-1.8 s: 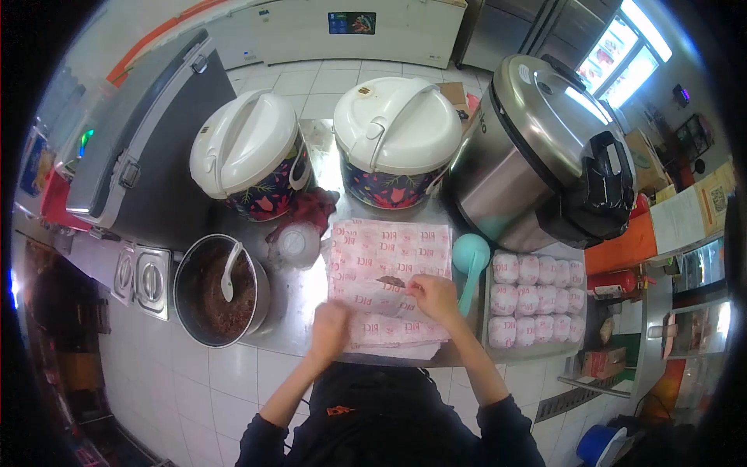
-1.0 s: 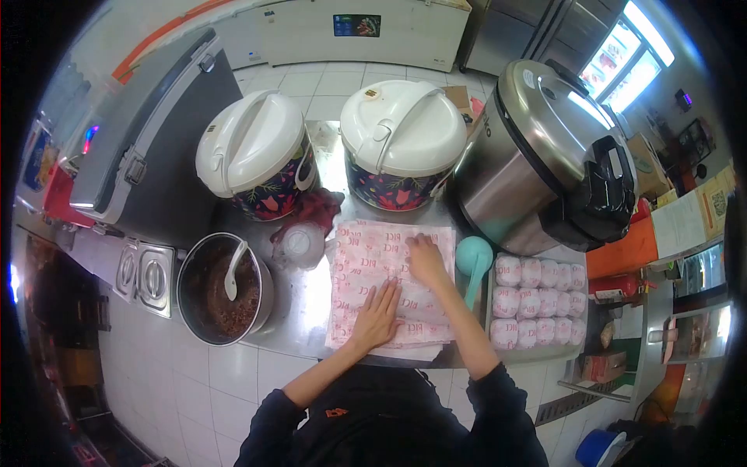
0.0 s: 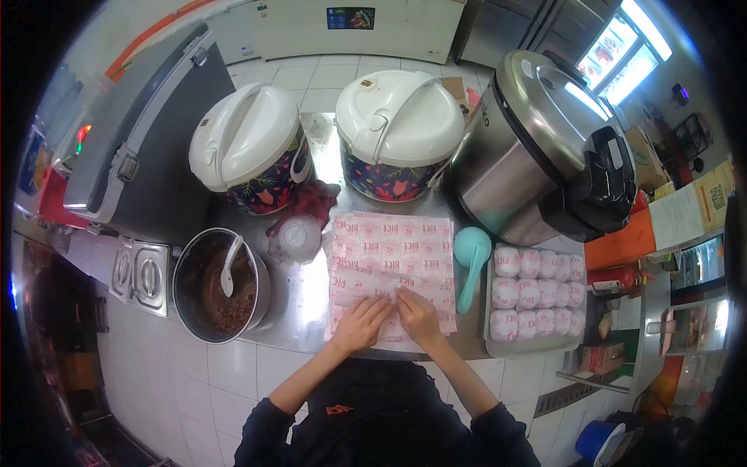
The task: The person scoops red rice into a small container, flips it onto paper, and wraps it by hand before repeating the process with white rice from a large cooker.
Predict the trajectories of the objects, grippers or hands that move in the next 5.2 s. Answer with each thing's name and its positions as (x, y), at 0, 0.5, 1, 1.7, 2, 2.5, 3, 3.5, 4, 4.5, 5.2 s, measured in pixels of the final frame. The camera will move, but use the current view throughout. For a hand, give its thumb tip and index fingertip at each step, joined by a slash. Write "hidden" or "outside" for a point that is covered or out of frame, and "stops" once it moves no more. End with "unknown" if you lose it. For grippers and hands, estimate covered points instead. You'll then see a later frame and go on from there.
rice portion in pink printed wrapper: (388, 292) (387, 285) (391, 282) (391, 280) (439, 300) (555, 310) (536, 327) hidden hidden hidden hidden
small translucent plastic cup: (299, 237) (299, 237) (299, 237) (299, 237) (299, 237) (299, 237) (299, 237) (298, 238) (304, 219) stops
metal pot of red rice: (221, 285) (221, 285) (221, 285) (221, 285) (221, 285) (221, 285) (221, 285) (221, 285) (223, 285) (213, 280) (202, 275)
white rice paddle: (230, 267) (230, 267) (230, 267) (230, 267) (230, 267) (230, 267) (230, 267) (230, 267) (230, 267) (209, 271) (239, 278)
left hand: (379, 319)/(384, 299) (360, 295)/(364, 284) (366, 277)/(366, 270) (375, 305)/(373, 288) (410, 307)/(399, 283) (398, 305)/(397, 279) (310, 309)/(306, 293) (186, 317)/(175, 309) (182, 295)/(174, 291) (170, 284)/(163, 266) (162, 280)/(157, 258)
right hand: (402, 305)/(399, 294) (419, 303)/(417, 296) (416, 284)/(417, 277) (382, 281)/(392, 259) (410, 306)/(418, 282) (551, 311)/(558, 306) (343, 268)/(332, 248) (307, 244)/(304, 218) (241, 230)/(241, 218) (211, 277)/(205, 266) (247, 286)/(236, 271)

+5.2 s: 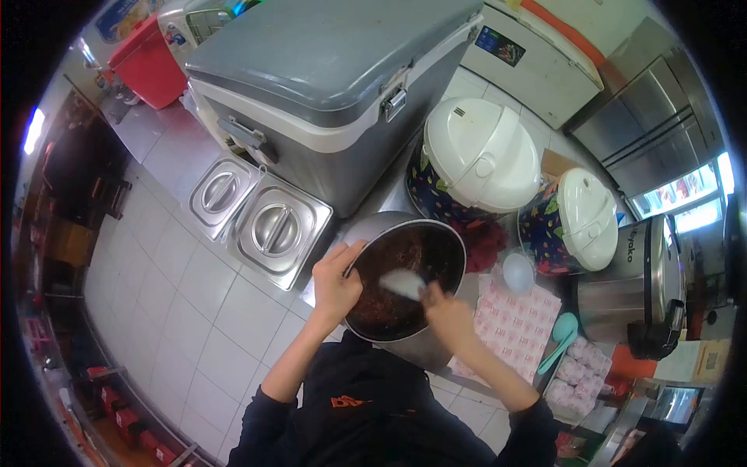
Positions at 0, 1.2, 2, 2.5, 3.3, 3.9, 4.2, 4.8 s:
metal pot of red rice: (404, 280) (403, 265) (403, 269) (405, 271) (408, 274) (416, 275) (417, 279) (420, 284)
white rice paddle: (416, 288) (396, 298) (405, 304) (402, 275) (404, 294) (436, 267) (443, 265) (406, 288)
left hand: (350, 267)/(363, 239) (349, 259)/(355, 227) (344, 262)/(352, 230) (345, 259)/(354, 228) (353, 256)/(367, 225) (368, 261)/(384, 231) (372, 260)/(391, 234) (378, 261)/(384, 233)
right hand: (434, 305)/(426, 285) (411, 316)/(409, 308) (422, 313)/(423, 311) (413, 300)/(412, 284) (423, 311)/(417, 292) (438, 292)/(442, 276) (456, 291)/(459, 278) (424, 287)/(413, 280)

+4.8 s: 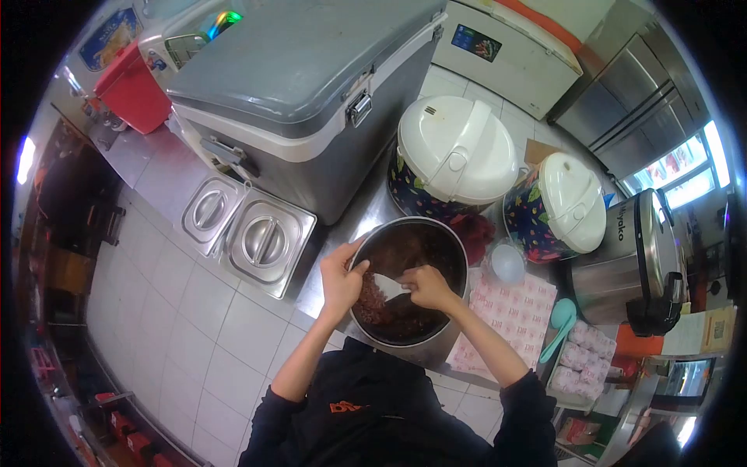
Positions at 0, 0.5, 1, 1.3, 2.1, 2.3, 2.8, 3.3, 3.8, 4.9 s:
small translucent plastic cup: (507, 263) (507, 263) (514, 263) (502, 326) (390, 292) (390, 279) (335, 281) (313, 271) (312, 276) (371, 270)
metal pot of red rice: (407, 281) (395, 269) stops
white rice paddle: (396, 287) (402, 271) (441, 261) (450, 259) (430, 249) (407, 267) (427, 230) (392, 288) (413, 292) (393, 269)
left hand: (361, 262)/(365, 234) (422, 331)/(424, 317) (502, 269)/(497, 266) (486, 319)/(486, 316) (350, 281)/(376, 260) (347, 270)/(379, 247) (305, 280)/(328, 256) (286, 276)/(301, 252) (289, 288)/(301, 261) (338, 261)/(367, 247)
right hand: (412, 284)/(401, 279) (423, 263)/(412, 258) (458, 258)/(449, 250) (470, 255)/(459, 249) (463, 253)/(445, 240) (444, 286)/(434, 264) (461, 252)/(451, 241) (413, 292)/(414, 287) (427, 278)/(428, 272) (431, 296)/(418, 277)

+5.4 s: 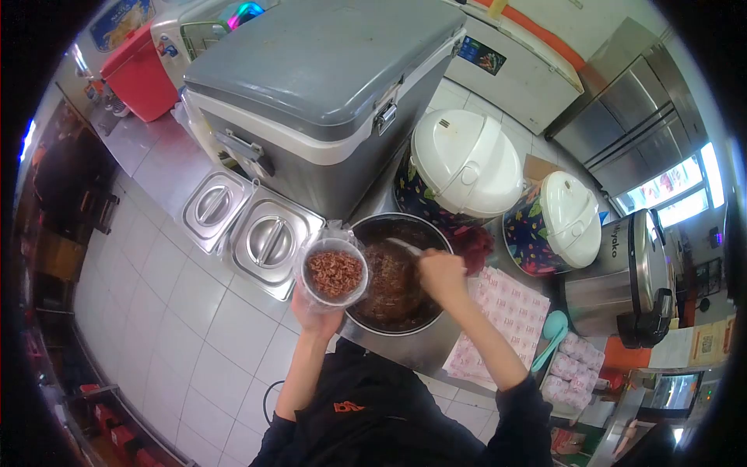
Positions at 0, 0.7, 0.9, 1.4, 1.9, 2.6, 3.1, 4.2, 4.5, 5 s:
small translucent plastic cup: (334, 273) (319, 271) (323, 273) (321, 274) (321, 276) (325, 273) (384, 274) (336, 280) stops
white rice paddle: (411, 249) (383, 287) (390, 267) (412, 262) (390, 297) (425, 276) (407, 278) (412, 306) (381, 302) (427, 287)
left hand: (300, 272)/(321, 250) (291, 273)/(309, 251) (296, 279)/(313, 257) (293, 281)/(309, 257) (290, 287)/(308, 260) (296, 280)/(311, 255) (349, 266)/(380, 247) (300, 288)/(321, 261) (300, 288)/(323, 262) (304, 283)/(327, 256)
right hand: (429, 269)/(428, 263) (397, 304)/(399, 304) (405, 286)/(407, 288) (428, 279)/(428, 277) (409, 294)/(403, 288) (443, 271)/(432, 267) (437, 307)/(430, 288) (420, 302)/(421, 297) (396, 302)/(397, 297) (448, 293)/(442, 284)

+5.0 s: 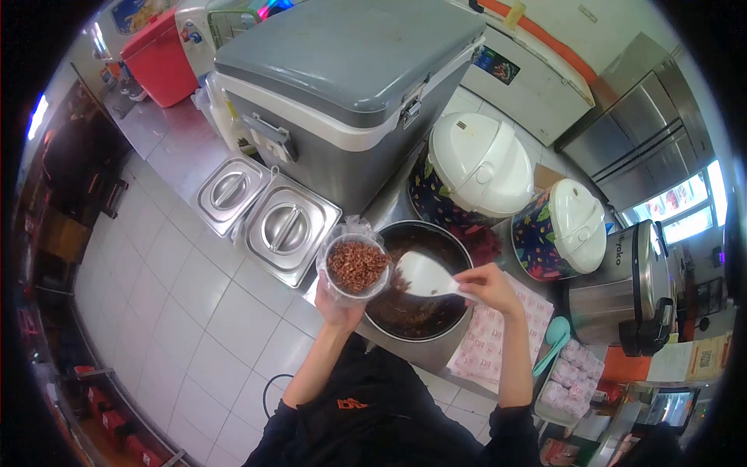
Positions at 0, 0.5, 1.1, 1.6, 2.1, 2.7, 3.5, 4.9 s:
small translucent plastic cup: (356, 266) (401, 278) (411, 279) (368, 286) (332, 306) (349, 269) stops
metal pot of red rice: (414, 281) (414, 281) (414, 281) (414, 281) (414, 281) (414, 281) (415, 274) (421, 267)
white rice paddle: (439, 280) (475, 271) (461, 282) (477, 262) (459, 281) (438, 278) (542, 333) (611, 347)
left hand: (320, 268)/(344, 243) (364, 268)/(389, 249) (375, 262)/(402, 253) (330, 270)/(363, 257) (307, 295)/(328, 286) (321, 276)/(322, 268) (408, 321)/(392, 306) (578, 314)/(582, 305)
right hand: (459, 287)/(453, 278) (480, 287)/(481, 278) (467, 271)/(467, 294) (483, 255)/(479, 279) (461, 283)/(468, 282) (439, 289)/(443, 283) (496, 345)/(497, 330) (569, 354)/(568, 350)

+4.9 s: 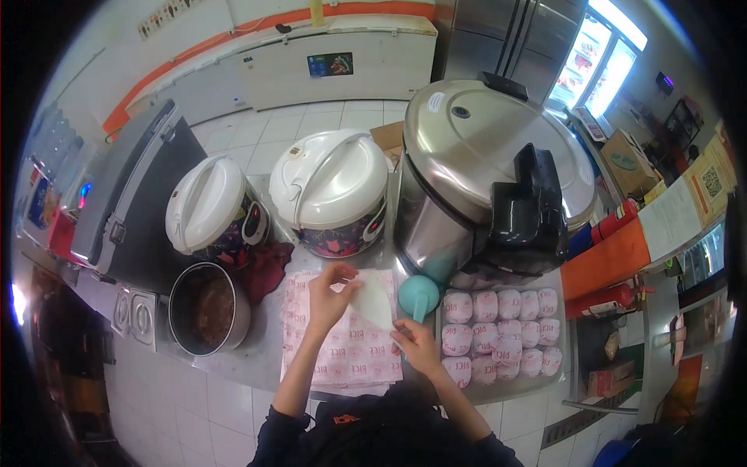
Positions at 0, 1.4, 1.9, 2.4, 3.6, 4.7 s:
white rice paddle: (379, 311) (407, 328) (418, 356) stops
stack of pink printed wrapping papers: (341, 328) (341, 328) (348, 328) (348, 327) (239, 334) (324, 328)
glossy white plastic sheet: hidden hidden (293, 297) hidden (334, 345) (370, 326)
left hand: (354, 279)/(349, 266) (291, 317)/(282, 298) (308, 333)/(306, 308) (301, 320)/(286, 298) (199, 339)/(181, 312) (279, 340)/(279, 322)
right hand: (394, 330)/(394, 325) (410, 350)/(412, 336) (411, 377)/(419, 358) (386, 332)/(400, 316) (385, 345)/(394, 338) (386, 334)/(397, 317)

